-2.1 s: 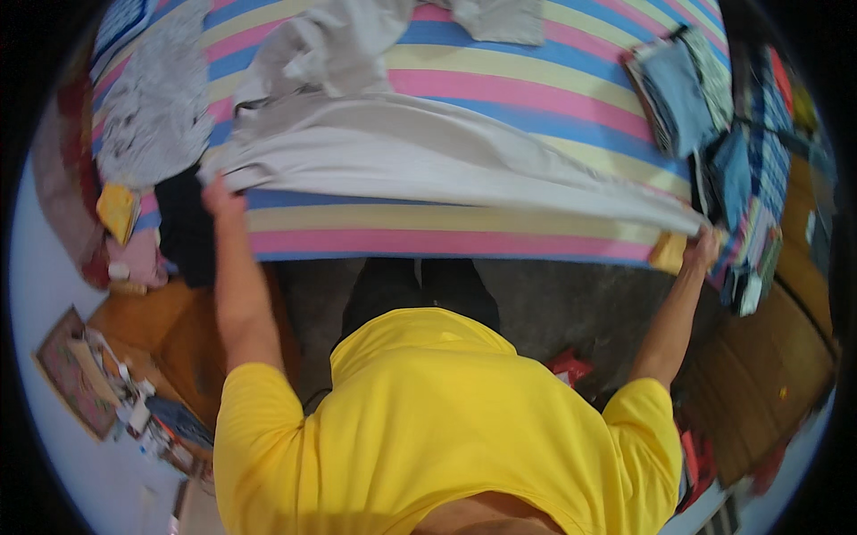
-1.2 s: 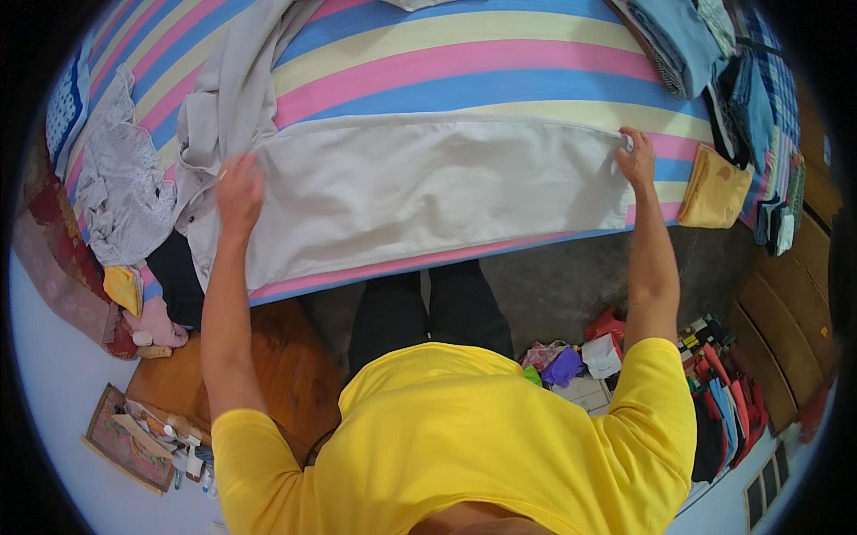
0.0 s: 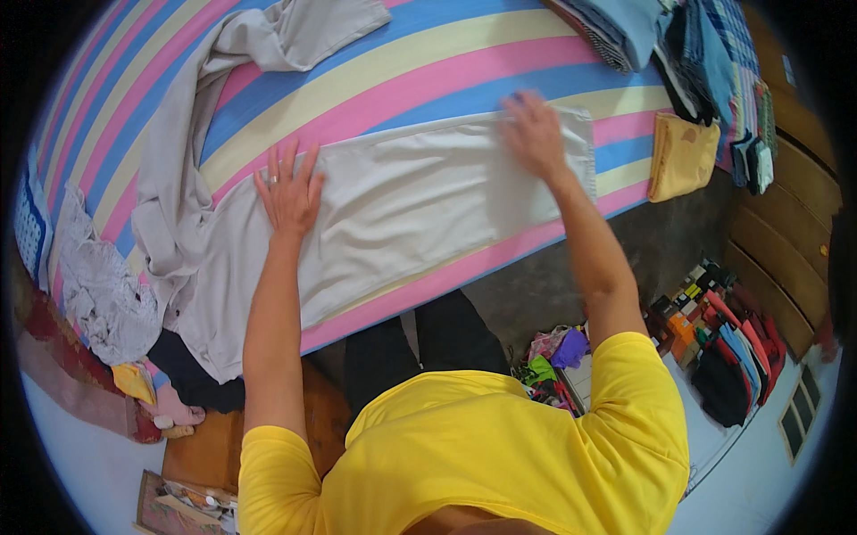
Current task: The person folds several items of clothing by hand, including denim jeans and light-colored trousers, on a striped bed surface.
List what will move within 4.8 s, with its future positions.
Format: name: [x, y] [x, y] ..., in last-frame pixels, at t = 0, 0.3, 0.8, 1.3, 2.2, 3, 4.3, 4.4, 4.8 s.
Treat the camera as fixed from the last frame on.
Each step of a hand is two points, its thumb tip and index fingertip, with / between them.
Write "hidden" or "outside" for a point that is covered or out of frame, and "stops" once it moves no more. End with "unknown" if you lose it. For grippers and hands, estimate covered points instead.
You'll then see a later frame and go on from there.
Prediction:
light gray trousers: [351, 201] [341, 210] [293, 208] [270, 209] [261, 242] [277, 199] [288, 198] [305, 195] [345, 186]
left hand: [323, 178]/[316, 149] [290, 163]/[285, 157] [327, 181]/[315, 147] [336, 174]/[323, 142] [126, 269]/[129, 261] [199, 225]/[198, 234] [221, 333]/[221, 347] [225, 332]/[234, 332] [222, 340]/[229, 329]
right hand: [511, 126]/[514, 100] [536, 110]/[536, 99] [487, 85]/[494, 60] outside [673, 82]/[671, 83] [428, 52]/[458, 19] [453, 46]/[479, 15] [516, 74]/[551, 60] [595, 187]/[583, 195]

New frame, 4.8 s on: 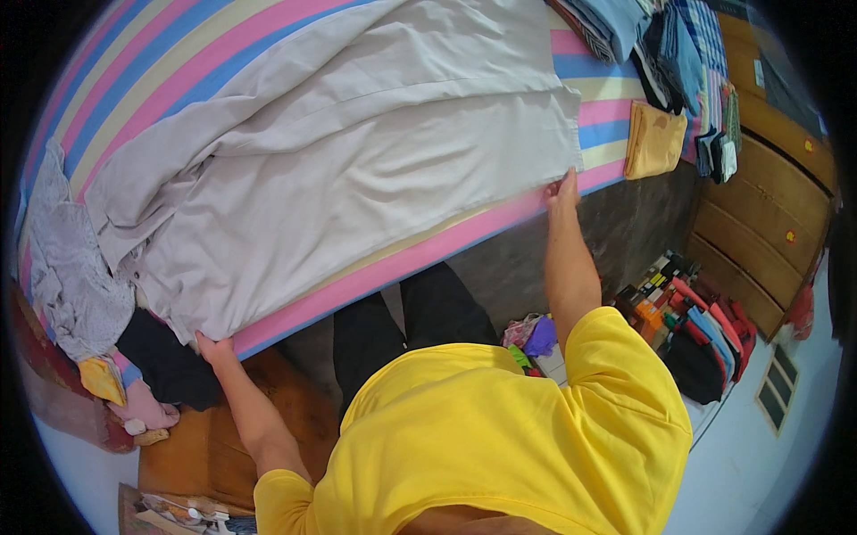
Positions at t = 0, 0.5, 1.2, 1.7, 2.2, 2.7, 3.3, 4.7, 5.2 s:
light gray trousers: [341, 154] [309, 179] [317, 183] [334, 178] [328, 162] [352, 159] [380, 138] [407, 124] [393, 154]
left hand: [195, 327]/[202, 316] [207, 363]/[213, 360] [168, 201]/[152, 173] [142, 191]/[144, 172] [143, 149]/[130, 129] [349, 204]/[349, 181] [405, 146]/[401, 138] [390, 112]/[396, 111] [422, 179]/[431, 171]
right hand: [574, 166]/[563, 174] [573, 203]/[572, 201] [562, 55]/[569, 60] [509, 16]/[505, 6] outside [527, 39]/[552, 29] [577, 84]/[577, 88] [645, 18]/[638, 17] [581, 95]/[582, 93]

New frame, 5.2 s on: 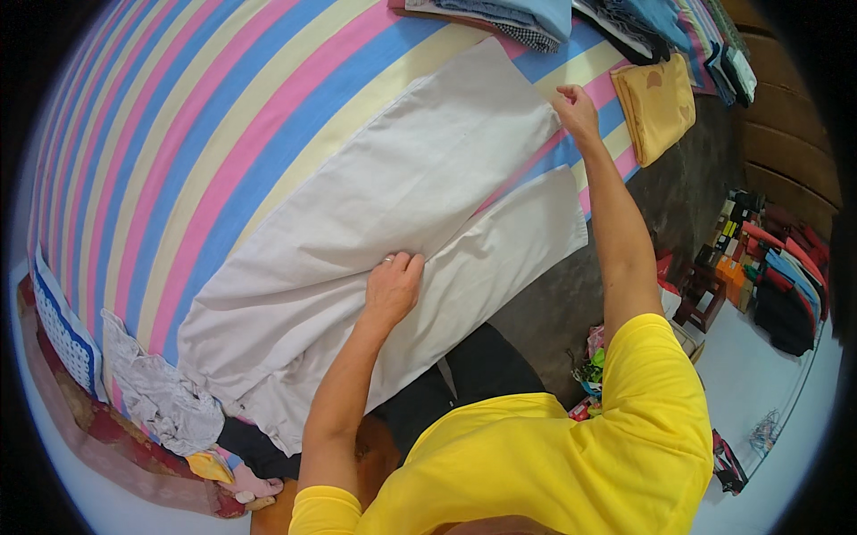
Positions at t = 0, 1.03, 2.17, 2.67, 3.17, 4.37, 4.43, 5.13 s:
light gray trousers: [388, 247] [369, 258] [334, 312] [370, 271] [353, 284] [348, 221] [344, 224] [383, 287]
left hand: [412, 274]/[416, 265] [257, 190]/[239, 179] [241, 320]/[216, 316] [319, 419]/[318, 429] [302, 441]/[307, 428] [242, 379]/[251, 378] [256, 380]/[265, 373] [255, 417]/[263, 407]
right hand: [550, 95]/[552, 90] [456, 95]/[466, 64] [378, 145]/[363, 112] [571, 227]/[565, 232] [591, 234]/[579, 225] [537, 114]/[539, 118] [533, 112]/[533, 115] [557, 207]/[555, 202]

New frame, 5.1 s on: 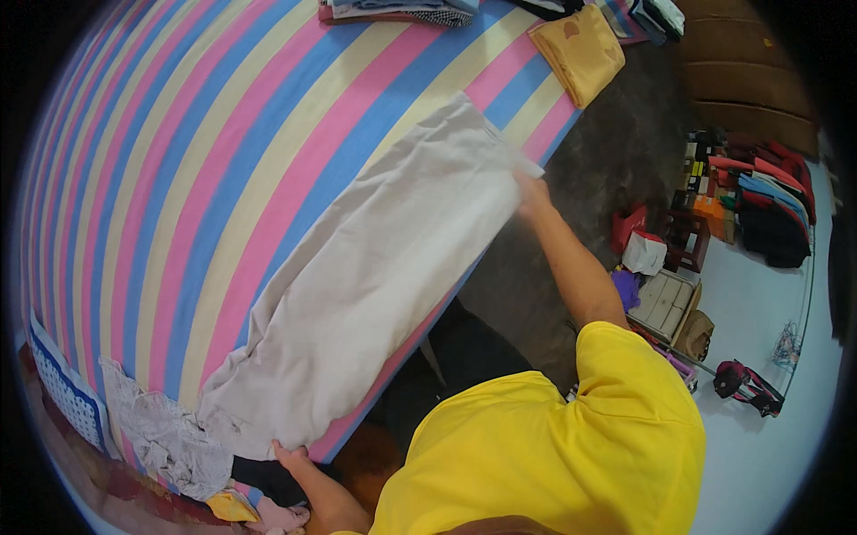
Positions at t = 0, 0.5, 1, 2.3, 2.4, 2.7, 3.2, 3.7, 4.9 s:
light gray trousers: [368, 281] [366, 282] [374, 278] [366, 272] [367, 272] [359, 274] [325, 273] [336, 256] [345, 250]
left hand: [266, 439]/[273, 428] [268, 349]/[259, 342] [262, 343]/[252, 340] [235, 365]/[235, 365] [233, 366]/[234, 365] [226, 370]/[223, 367] [219, 385]/[200, 400] [232, 386]/[234, 376] [226, 383]/[230, 370]
right hand: [515, 165]/[513, 163] [474, 126]/[468, 121] [472, 104]/[475, 96] [415, 153]/[405, 128] [410, 155]/[399, 130] [387, 150]/[387, 143] [402, 171]/[395, 157] [382, 351]/[377, 326] [346, 352]/[348, 348]

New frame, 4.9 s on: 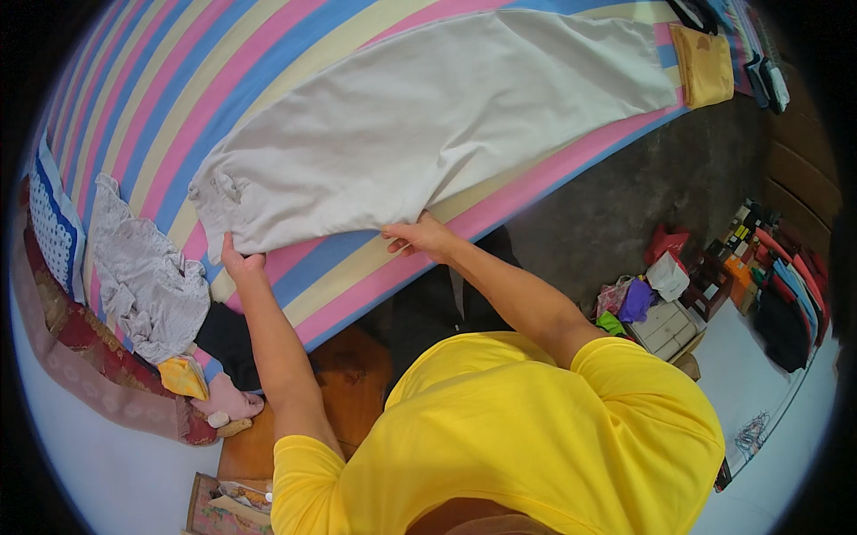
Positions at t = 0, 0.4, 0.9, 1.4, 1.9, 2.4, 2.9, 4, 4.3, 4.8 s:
light gray trousers: [415, 127] [415, 126] [428, 134] [479, 108] [520, 89] [507, 90] [467, 106] [417, 120] [409, 128] [379, 140]
left hand: [226, 231]/[235, 219] [217, 240]/[232, 232] [180, 243]/[165, 255] [502, 49]/[499, 40] [563, 43]/[562, 40] [596, 49]/[586, 42] [636, 49]/[635, 33] [438, 198]/[442, 198] [422, 206]/[427, 201] [434, 203]/[426, 197]
right hand: [388, 223]/[388, 222] [393, 243]/[389, 262] [568, 155]/[576, 159] [615, 133]/[615, 136] [610, 113]/[616, 113] [597, 60]/[597, 61] [640, 46]/[633, 44] [426, 40]/[415, 21] [336, 75]/[324, 65] [243, 141]/[232, 136]

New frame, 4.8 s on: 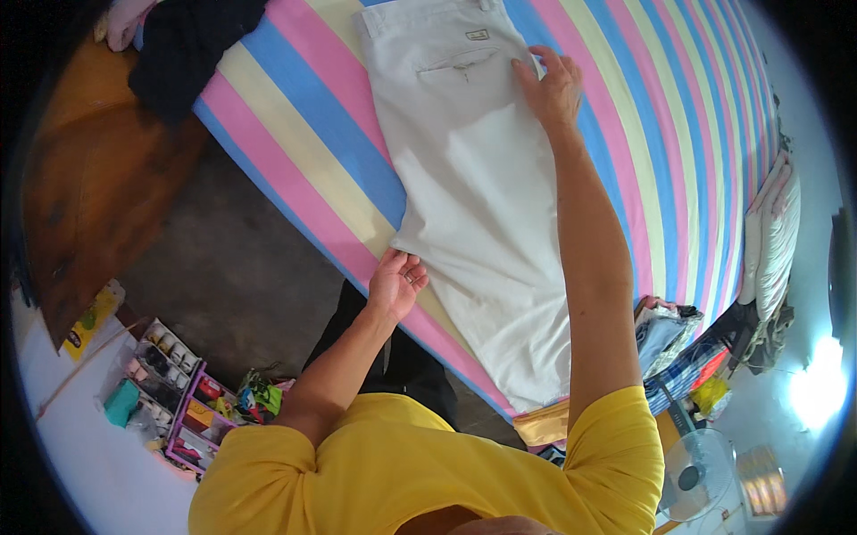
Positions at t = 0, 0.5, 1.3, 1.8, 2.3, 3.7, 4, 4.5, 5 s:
light gray trousers: [485, 214] [484, 211] [480, 212] [478, 212] [461, 198] [492, 219] [492, 230] [479, 236] [492, 275]
left hand: [405, 254]/[407, 243] [408, 254]/[413, 252] [401, 262]/[402, 265] [401, 261]/[401, 265] [395, 260]/[397, 266] [444, 288]/[449, 285] [437, 275]/[443, 258] [371, 214]/[382, 207] [410, 247]/[410, 237]
right hand: [516, 67]/[525, 55] [491, 78]/[476, 70] [492, 76]/[483, 70] [441, 31]/[447, 13] [419, 4]/outside [464, 212]/[481, 196] [456, 296]/[462, 287] [493, 316]/[510, 303] [530, 385]/[525, 395]

